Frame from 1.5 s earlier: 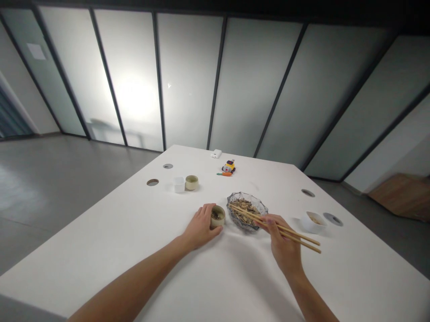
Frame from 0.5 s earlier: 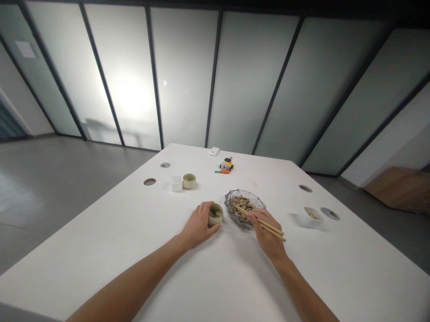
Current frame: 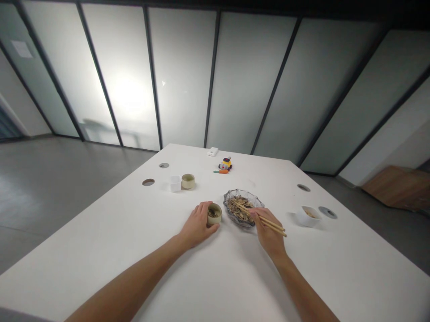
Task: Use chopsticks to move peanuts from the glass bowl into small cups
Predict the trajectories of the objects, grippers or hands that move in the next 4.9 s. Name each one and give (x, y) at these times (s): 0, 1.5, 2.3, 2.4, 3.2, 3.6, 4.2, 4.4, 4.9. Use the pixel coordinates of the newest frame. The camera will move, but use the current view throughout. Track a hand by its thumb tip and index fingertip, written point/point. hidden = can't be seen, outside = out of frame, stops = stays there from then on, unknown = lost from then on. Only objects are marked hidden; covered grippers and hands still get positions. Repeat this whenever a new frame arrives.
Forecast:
pair of wooden chopsticks: (261, 218) (262, 222) (266, 223) (262, 223) (268, 222) (290, 219) (288, 218) (290, 216) (261, 224)
right hand: (253, 212)/(247, 212) (254, 218)/(250, 218) (256, 216)/(252, 216) (254, 217)/(250, 218) (260, 215)/(253, 216) (277, 209)/(275, 211) (275, 207)/(272, 209) (281, 205)/(276, 207) (253, 216)/(249, 211)

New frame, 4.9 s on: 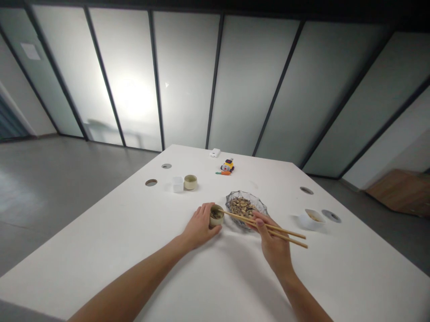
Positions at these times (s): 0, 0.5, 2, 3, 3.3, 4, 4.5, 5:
pair of wooden chopsticks: (264, 226) (291, 223) hidden (279, 228) (282, 224) (270, 227) (270, 226) (276, 227)
right hand: (256, 218)/(251, 213) (275, 213)/(272, 212) unknown

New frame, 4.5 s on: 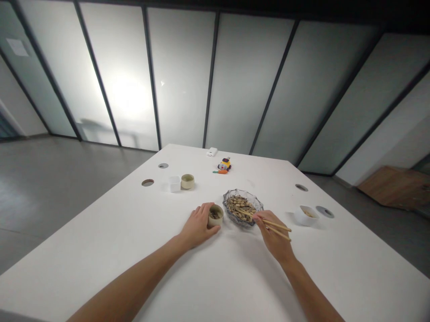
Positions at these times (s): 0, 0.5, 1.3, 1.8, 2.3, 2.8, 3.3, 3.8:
pair of wooden chopsticks: (266, 223) (272, 224) (267, 224) (272, 220) (275, 222) (271, 222) (267, 224) (275, 218)
right hand: (255, 217)/(253, 219) (259, 216)/(256, 218) (256, 218)/(253, 220) (264, 214)/(257, 216) (264, 216)/(260, 219) (261, 216)/(258, 219) (260, 216)/(254, 219) (265, 213)/(264, 214)

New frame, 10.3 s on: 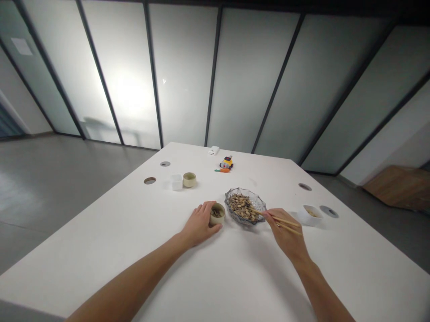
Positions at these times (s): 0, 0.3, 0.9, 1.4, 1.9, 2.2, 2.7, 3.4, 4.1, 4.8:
right hand: (265, 213)/(262, 216) (269, 212)/(265, 215) (276, 210)/(270, 213) (265, 216)/(261, 215) (266, 213)/(264, 214) (267, 213)/(266, 217) (264, 214)/(259, 216) (270, 213)/(266, 219) stops

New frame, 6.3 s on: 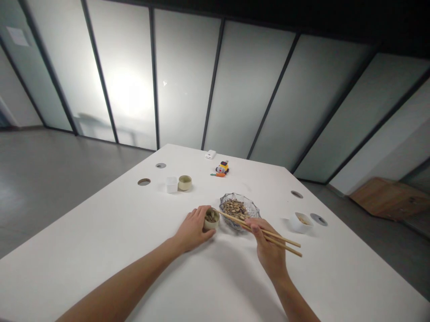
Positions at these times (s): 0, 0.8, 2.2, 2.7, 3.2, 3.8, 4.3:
pair of wooden chopsticks: (261, 232) (257, 228) (259, 229) (260, 228) (254, 227) (262, 228) (259, 221)
right hand: (255, 223)/(249, 223) (248, 221)/(243, 222) (252, 222)/(247, 224) (256, 220)/(249, 221) (246, 221)/(242, 221) (257, 220)/(250, 221) (252, 215)/(247, 216)

